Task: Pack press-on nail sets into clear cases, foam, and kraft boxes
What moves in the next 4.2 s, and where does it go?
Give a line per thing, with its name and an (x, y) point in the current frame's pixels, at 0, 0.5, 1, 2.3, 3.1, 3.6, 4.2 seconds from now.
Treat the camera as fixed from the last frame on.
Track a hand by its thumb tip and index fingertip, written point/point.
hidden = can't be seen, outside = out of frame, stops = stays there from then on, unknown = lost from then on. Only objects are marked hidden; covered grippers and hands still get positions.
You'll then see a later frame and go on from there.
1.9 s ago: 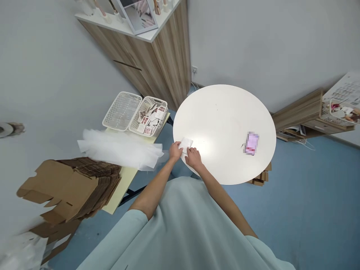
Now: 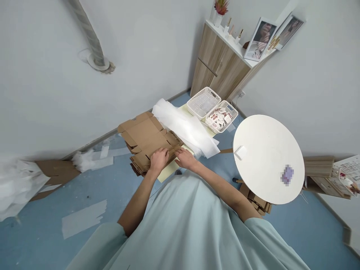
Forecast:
kraft cardboard mailer box: (145, 138) (149, 132) (241, 124) (261, 164) (263, 163) stops
left hand: (168, 152)/(169, 153) (161, 144)/(167, 136) (236, 145)/(254, 143) (249, 169)/(249, 168) (250, 166)/(251, 166) (252, 162)/(254, 160) (256, 160)/(253, 160)
right hand: (175, 160)/(175, 156) (174, 158)/(175, 157) (267, 142)/(259, 144) (269, 168)/(272, 164) (261, 171)/(270, 161) (260, 173)/(269, 163) (259, 173)/(268, 163)

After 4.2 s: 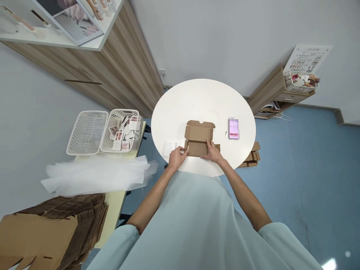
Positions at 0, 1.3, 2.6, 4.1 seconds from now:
white foam-wrapped nail case: (170, 149) (170, 149) (172, 149) (199, 148)
left hand: (186, 150)/(185, 151) (186, 151)/(187, 151) (172, 152)/(166, 150) (195, 153)/(196, 151)
right hand: (201, 157)/(206, 138) (208, 151)/(209, 152) (213, 149)/(213, 152) (205, 152)/(202, 154)

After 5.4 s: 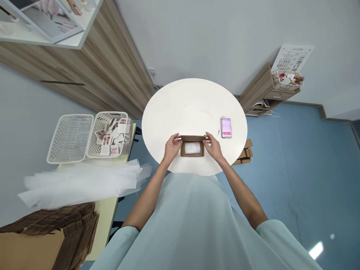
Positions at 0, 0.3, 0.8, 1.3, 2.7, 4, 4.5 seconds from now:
kraft cardboard mailer box: (192, 146) (192, 151) (193, 146) (194, 149) (194, 153) (196, 157) (201, 168)
left hand: (181, 142)/(180, 134) (182, 153)/(181, 145) (183, 151)/(182, 143) (181, 157)/(185, 150) (182, 151)/(182, 152) (186, 165)/(184, 161) (189, 178)/(187, 171)
right hand: (204, 140)/(205, 132) (204, 153)/(203, 144) (204, 153)/(202, 142) (205, 159)/(202, 153) (206, 152)/(205, 156) (207, 164)/(207, 160) (214, 178)/(213, 171)

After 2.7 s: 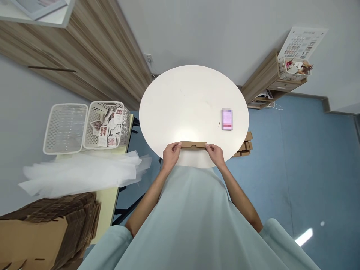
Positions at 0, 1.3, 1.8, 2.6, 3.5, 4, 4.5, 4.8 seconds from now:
kraft cardboard mailer box: (193, 145) (194, 150) (200, 160) (250, 178) (272, 155) (261, 146) (248, 143) (248, 143)
left hand: (181, 143)/(181, 144) (185, 157)/(183, 153) (188, 170)/(186, 163) (244, 186)/(238, 179) (266, 159)/(264, 157) (257, 151)/(256, 148) unknown
right hand: (206, 144)/(204, 149) (206, 157)/(206, 152) (213, 170)/(212, 164) (268, 191)/(262, 188) (286, 159)/(282, 161) (269, 147)/(266, 148) (254, 147)/(253, 146) (265, 146)/(265, 147)

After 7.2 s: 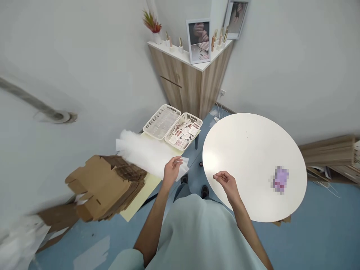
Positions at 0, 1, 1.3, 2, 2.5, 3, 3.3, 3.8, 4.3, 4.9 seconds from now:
card of purple press-on nails: hidden (177, 133) (180, 131) (236, 162) (232, 166) (233, 163) (230, 164) (228, 161) stops
left hand: (178, 163)/(181, 158) (175, 139)/(175, 139) (183, 135)/(183, 137) (237, 158)/(230, 161) (236, 160)/(231, 162) (230, 158)/(226, 160) (229, 159)/(232, 159) (230, 159)/(228, 153) (225, 158)/(223, 153) (227, 161)/(230, 159)
right hand: (215, 176)/(216, 177) (209, 159)/(211, 162) (216, 159)/(218, 162) (241, 168)/(238, 172) (239, 170)/(235, 173) (241, 169)/(236, 172) (237, 170)/(231, 174) (226, 170)/(225, 173) (234, 168)/(232, 171) (230, 169)/(227, 175)

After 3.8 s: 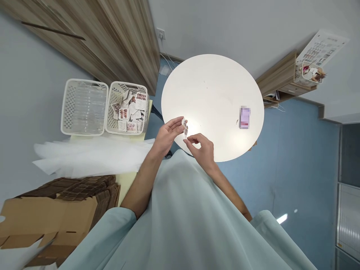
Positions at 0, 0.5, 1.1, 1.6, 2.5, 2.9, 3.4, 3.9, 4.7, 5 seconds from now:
card of purple press-on nails: (185, 128) (187, 127) (185, 130) (183, 130) (188, 133) (185, 132) (186, 130) (188, 131) (194, 135) (195, 134)
left hand: (185, 125)/(185, 118) (181, 126)/(178, 119) (182, 129)/(188, 123) (188, 130)/(182, 122) (183, 133)/(184, 125) (187, 134)/(190, 128) (187, 132)/(183, 125) (184, 132)/(179, 128) (191, 131)/(189, 134) (195, 137)/(188, 136)
right hand: (185, 139)/(187, 142) (194, 132)/(195, 135) (190, 135)/(191, 142) (186, 136)/(187, 140) (196, 135)/(194, 139) (193, 136)/(192, 140) (190, 139)/(191, 142) (195, 137)/(195, 139) (195, 143)/(193, 127) (195, 142)/(193, 126)

